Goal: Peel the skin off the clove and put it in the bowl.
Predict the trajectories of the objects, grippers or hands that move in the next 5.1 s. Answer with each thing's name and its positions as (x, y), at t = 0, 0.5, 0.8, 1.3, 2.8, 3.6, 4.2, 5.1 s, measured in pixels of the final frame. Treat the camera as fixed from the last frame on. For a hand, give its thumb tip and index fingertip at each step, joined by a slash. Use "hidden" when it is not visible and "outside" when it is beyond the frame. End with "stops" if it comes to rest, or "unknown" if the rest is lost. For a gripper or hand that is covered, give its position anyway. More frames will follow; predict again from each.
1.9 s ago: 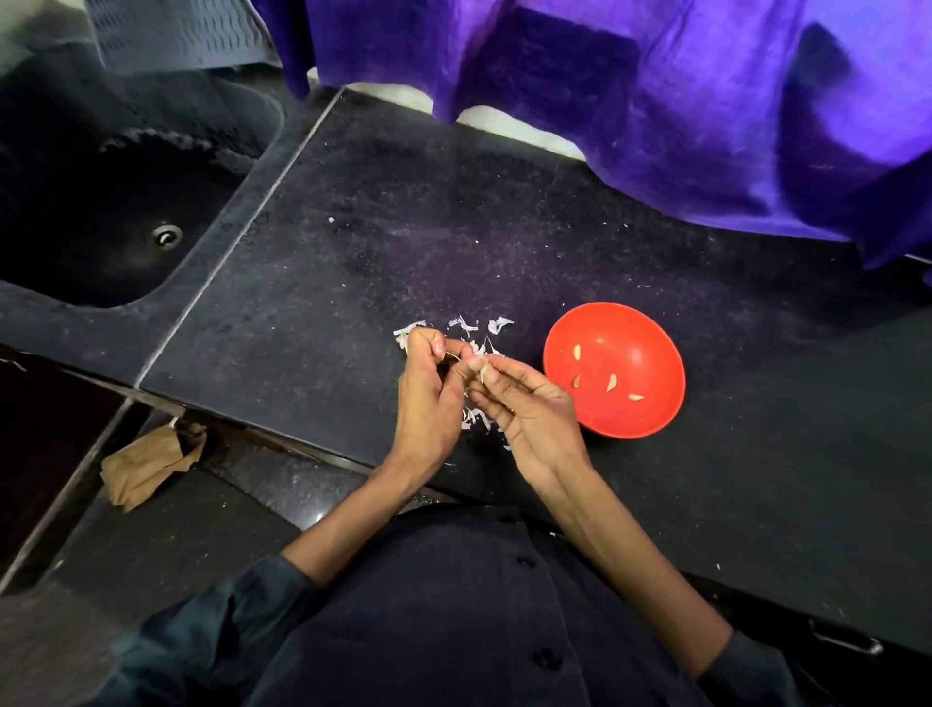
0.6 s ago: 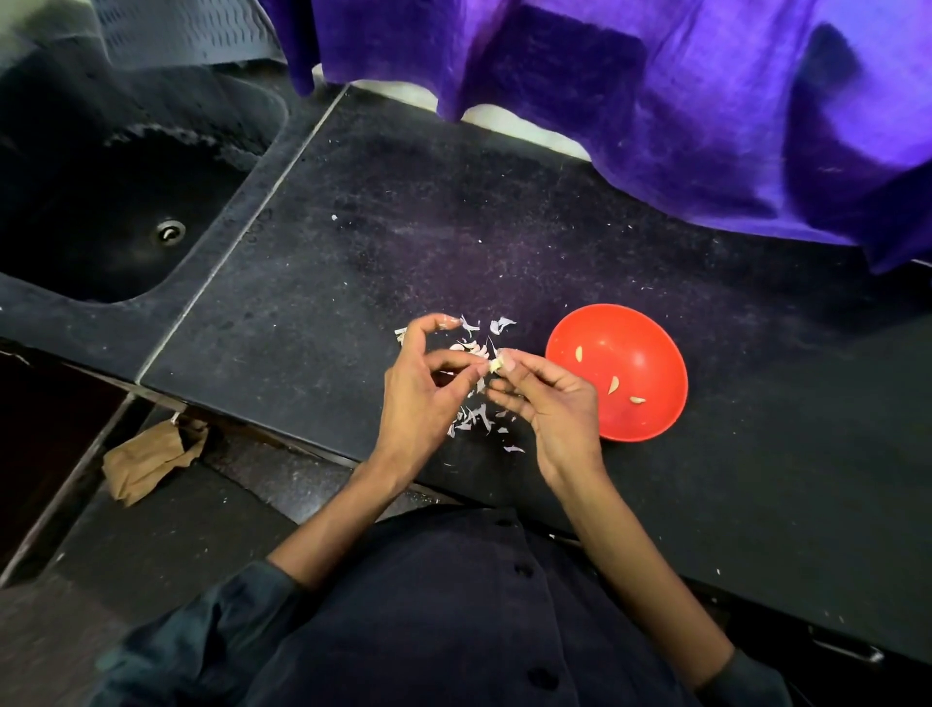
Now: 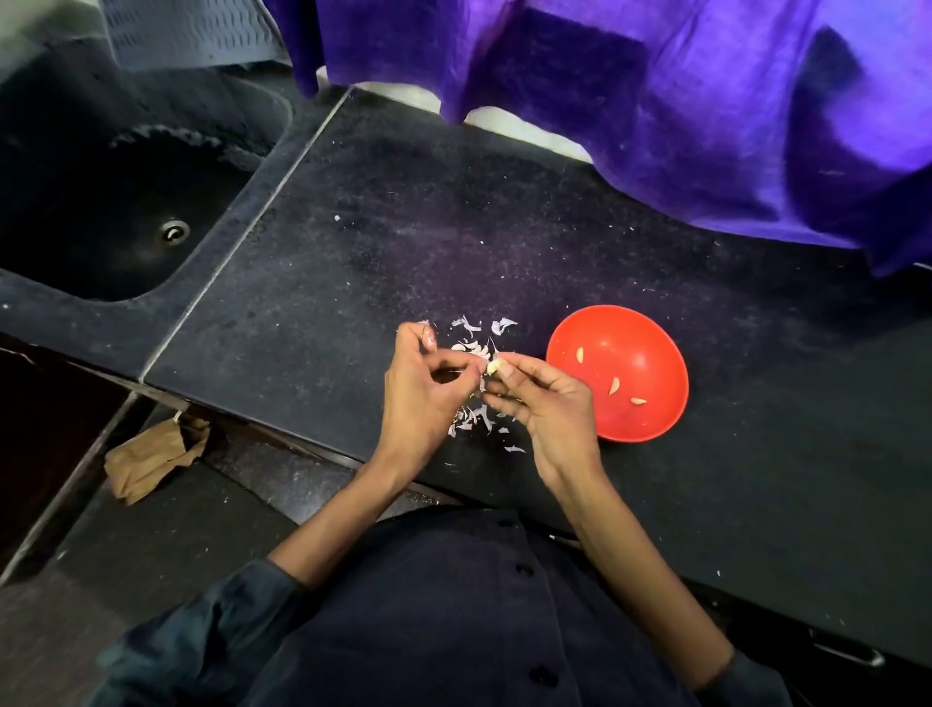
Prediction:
left hand: (482, 360)/(436, 350) (484, 369)/(462, 332) (493, 365)/(459, 322) (470, 364)/(441, 333) (464, 366)/(432, 352) (501, 368)/(467, 329) (484, 361)/(464, 329) (480, 357)/(443, 340)
right hand: (501, 368)/(496, 355) (507, 365)/(502, 361) (502, 368)/(496, 370) (490, 380)/(487, 356) (483, 375)/(482, 357) (513, 364)/(504, 362) stops

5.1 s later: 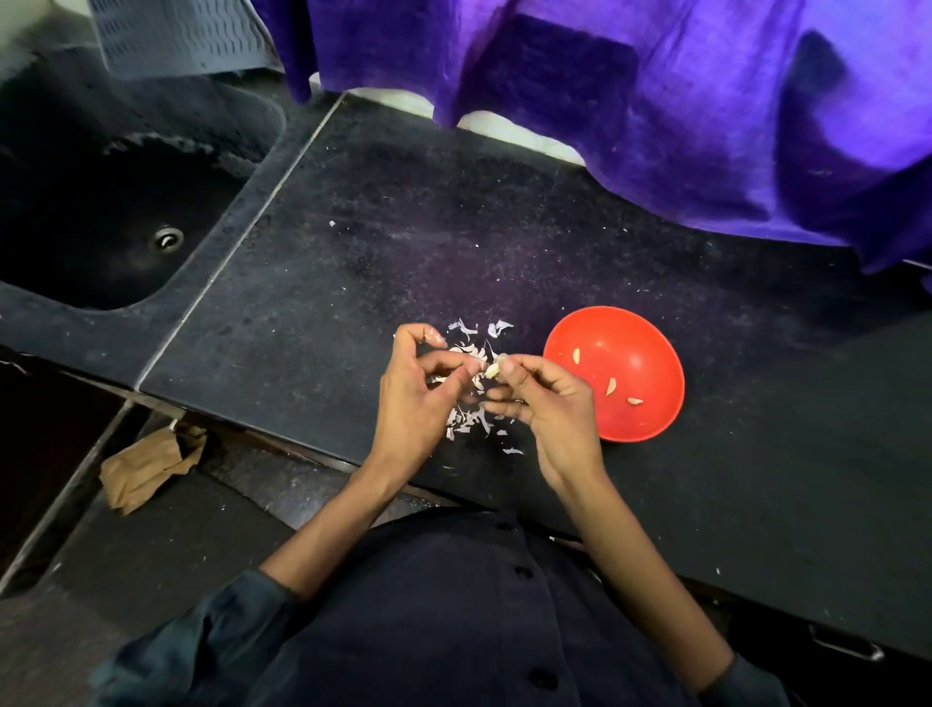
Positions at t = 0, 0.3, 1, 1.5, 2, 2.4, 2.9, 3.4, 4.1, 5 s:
pale garlic clove: (492, 370) (494, 370) (482, 379) (482, 374) (476, 388) (489, 377) (492, 373) (491, 375) (498, 367) (479, 382)
left hand: (477, 359)/(440, 344) (483, 370)/(456, 343) (470, 381)/(440, 355) (468, 378)/(441, 360) (456, 366)/(432, 356) (457, 360)/(444, 346) (485, 365)/(475, 350) (475, 366)/(451, 338) (480, 362)/(456, 333) (459, 368)/(424, 353)
right hand: (503, 364)/(494, 364) (508, 366)/(497, 362) (480, 388)/(479, 371) (475, 381)/(482, 371) (472, 389)/(488, 358) (491, 385)/(489, 365) (500, 375)/(490, 357) (493, 381)/(488, 362) (508, 365)/(501, 355) (488, 384)/(484, 372)

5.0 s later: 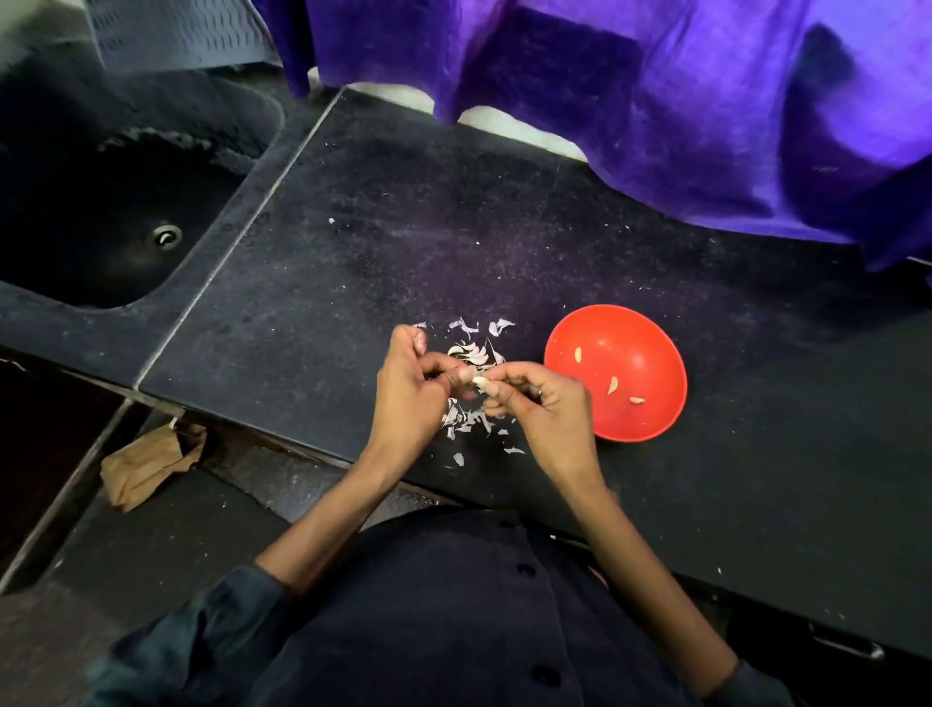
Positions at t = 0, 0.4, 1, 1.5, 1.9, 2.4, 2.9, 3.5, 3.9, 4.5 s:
pale garlic clove: (481, 382) (491, 372) (490, 377) (482, 382) (492, 383) (498, 370) (496, 378) (509, 371) (500, 381) (496, 379)
left hand: (460, 368)/(425, 353) (475, 364)/(445, 341) (481, 366)/(451, 340) (470, 371)/(442, 360) (464, 360)/(436, 353) (490, 370)/(462, 329) (485, 371)/(454, 353) (474, 367)/(461, 344) (481, 365)/(488, 350) (485, 363)/(492, 363)
right hand: (489, 384)/(486, 373) (502, 377)/(498, 359) (497, 381)/(491, 365) (489, 390)/(481, 371) (497, 390)/(507, 344) (503, 379)/(499, 356) (500, 379)/(496, 360) (513, 370)/(500, 357) (504, 382)/(531, 361) (501, 373)/(532, 368)

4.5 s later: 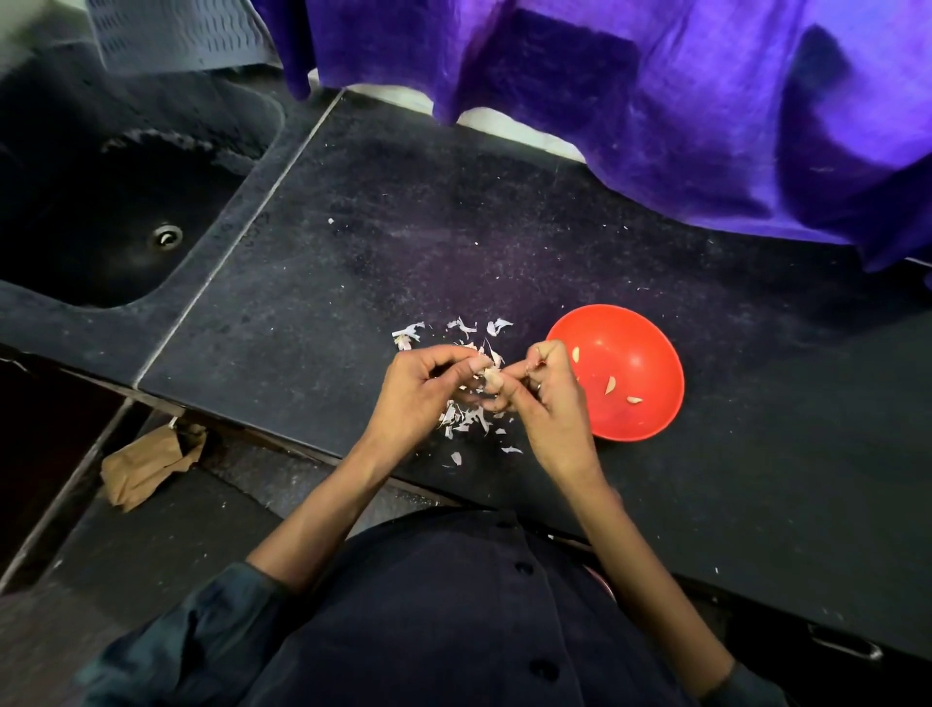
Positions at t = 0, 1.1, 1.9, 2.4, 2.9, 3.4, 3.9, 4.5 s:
pale garlic clove: (492, 378) (499, 369) (497, 366) (493, 358) (495, 370) (496, 366) (513, 362) (505, 368)
right hand: (497, 372)/(528, 367) (505, 371)/(498, 354) (506, 369)/(531, 350) (521, 363)/(529, 348) (496, 373)/(493, 361) (492, 369)/(498, 363) (519, 362)/(517, 368) (512, 361)/(519, 375)

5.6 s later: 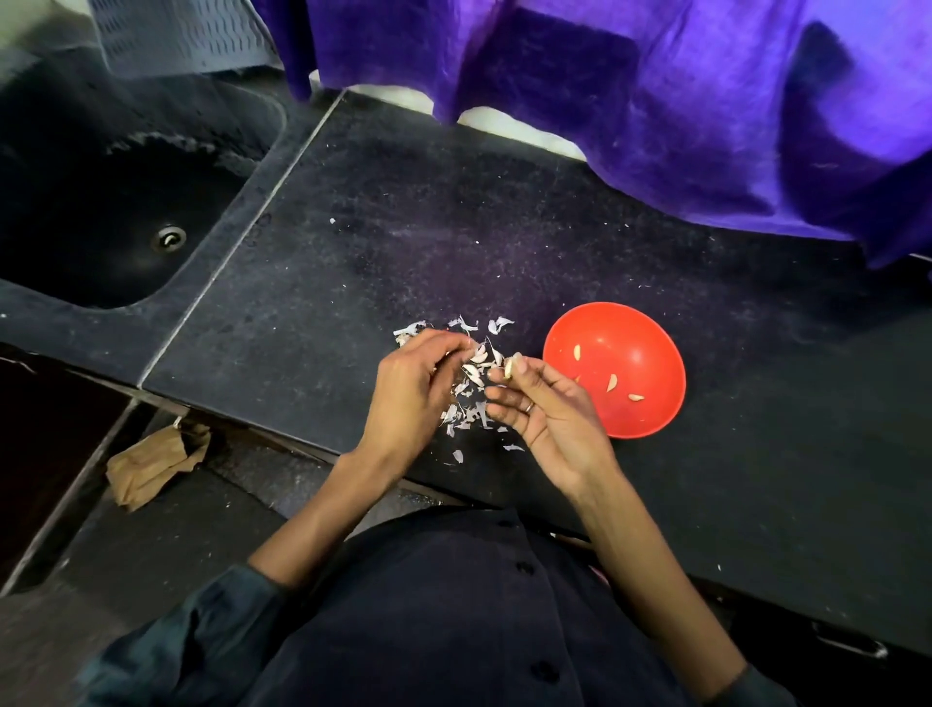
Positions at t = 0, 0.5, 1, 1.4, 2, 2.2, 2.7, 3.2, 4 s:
pale garlic clove: (508, 367) (503, 363) (497, 371) (494, 378) (500, 360) (515, 352) (513, 359) (508, 361) (520, 351)
left hand: (463, 348)/(473, 342) (482, 356)/(473, 359) (487, 365)/(487, 360) (485, 367)/(483, 364) (493, 364)/(491, 368) (489, 364)/(483, 365) (482, 363)/(491, 351) (495, 363)/(504, 356) (480, 368)/(486, 361)
right hand: (513, 365)/(503, 366) (510, 375)/(501, 358) (507, 376)/(491, 365) (504, 383)/(487, 373) (505, 369)/(495, 357) (518, 363)/(509, 350) (515, 373)/(509, 350) (513, 373)/(506, 353) (531, 361)/(515, 351)

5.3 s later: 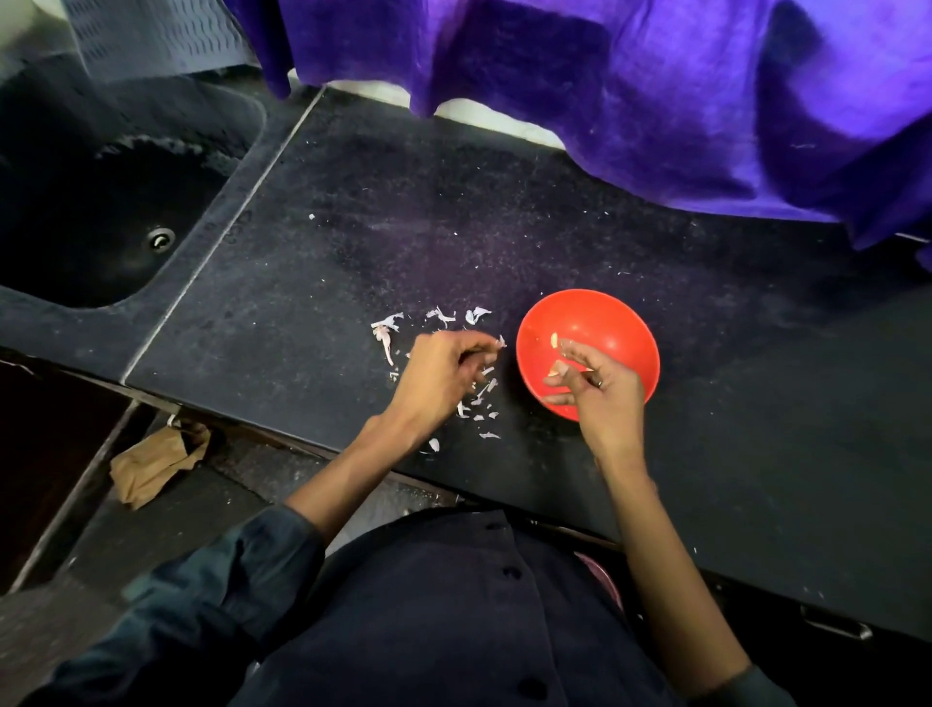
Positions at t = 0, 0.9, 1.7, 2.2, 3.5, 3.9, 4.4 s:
pale garlic clove: (558, 373) (566, 390) stops
left hand: (488, 357)/(498, 349) (394, 387)/(402, 369) (400, 378)/(408, 363) (436, 359)/(438, 351) (418, 353)/(417, 368) (419, 347)/(426, 361) (438, 364)/(436, 346)
right hand: (562, 369)/(560, 341) (468, 384)/(455, 366) (451, 350)/(452, 345) (449, 368)/(440, 354) (446, 364)/(438, 361) (457, 357)/(451, 348) (460, 358)/(454, 347)

